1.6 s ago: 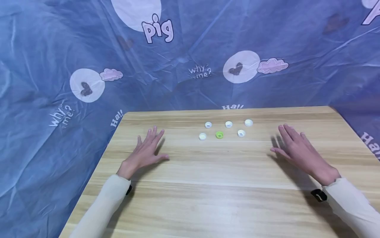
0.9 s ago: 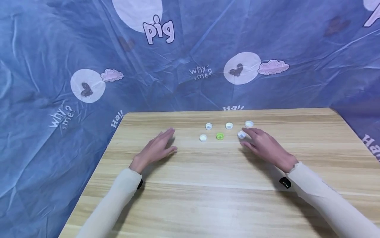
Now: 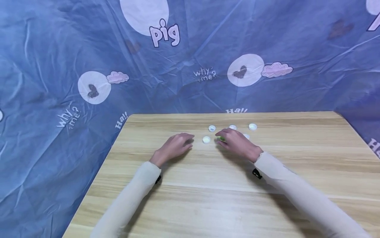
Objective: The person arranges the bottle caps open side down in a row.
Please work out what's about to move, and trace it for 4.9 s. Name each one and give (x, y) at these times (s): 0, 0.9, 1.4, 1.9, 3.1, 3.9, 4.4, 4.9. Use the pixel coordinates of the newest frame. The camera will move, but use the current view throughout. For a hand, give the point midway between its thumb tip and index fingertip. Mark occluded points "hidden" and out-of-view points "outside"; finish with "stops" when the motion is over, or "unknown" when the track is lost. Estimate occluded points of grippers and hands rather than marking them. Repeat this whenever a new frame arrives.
left hand: (197, 141) (206, 139) (208, 141) (208, 142) (205, 138) (204, 139) stops
right hand: (221, 140) (215, 141) (215, 142) (214, 142) (210, 138) (207, 139) stops

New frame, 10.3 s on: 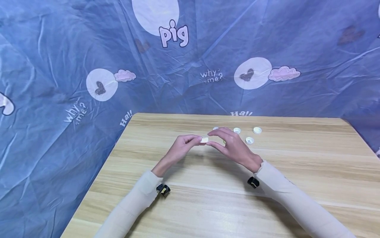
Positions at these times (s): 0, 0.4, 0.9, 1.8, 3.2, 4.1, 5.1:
white bottle cap: (204, 140) (203, 140) (203, 142) (200, 137) (191, 143) (192, 143) hidden
left hand: (206, 140) (205, 141) (207, 143) (204, 139) (194, 146) (194, 146) (218, 142)
right hand: (212, 141) (211, 141) (210, 144) (205, 139) (197, 146) (200, 146) (222, 142)

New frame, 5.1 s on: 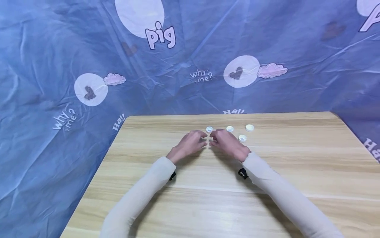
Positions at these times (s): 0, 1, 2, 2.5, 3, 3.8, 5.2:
green bottle cap: hidden (221, 139) (219, 140) (219, 135) (217, 133) (215, 133) (210, 132)
left hand: (211, 141) (222, 144) (221, 143) (222, 136) (220, 135) (214, 134) (211, 132)
right hand: (214, 141) (230, 143) (227, 143) (225, 137) (223, 135) (220, 136) (219, 134)

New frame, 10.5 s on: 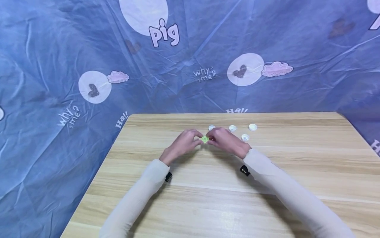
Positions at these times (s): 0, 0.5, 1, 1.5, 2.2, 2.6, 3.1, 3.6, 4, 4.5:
left hand: (207, 141) (207, 145) (206, 147) (206, 146) (207, 147) (208, 142) (218, 138) (230, 137) (237, 137) (241, 139)
right hand: (211, 142) (211, 147) (210, 148) (212, 147) (211, 148) (211, 147) (224, 142) (238, 140) (250, 137) (255, 140)

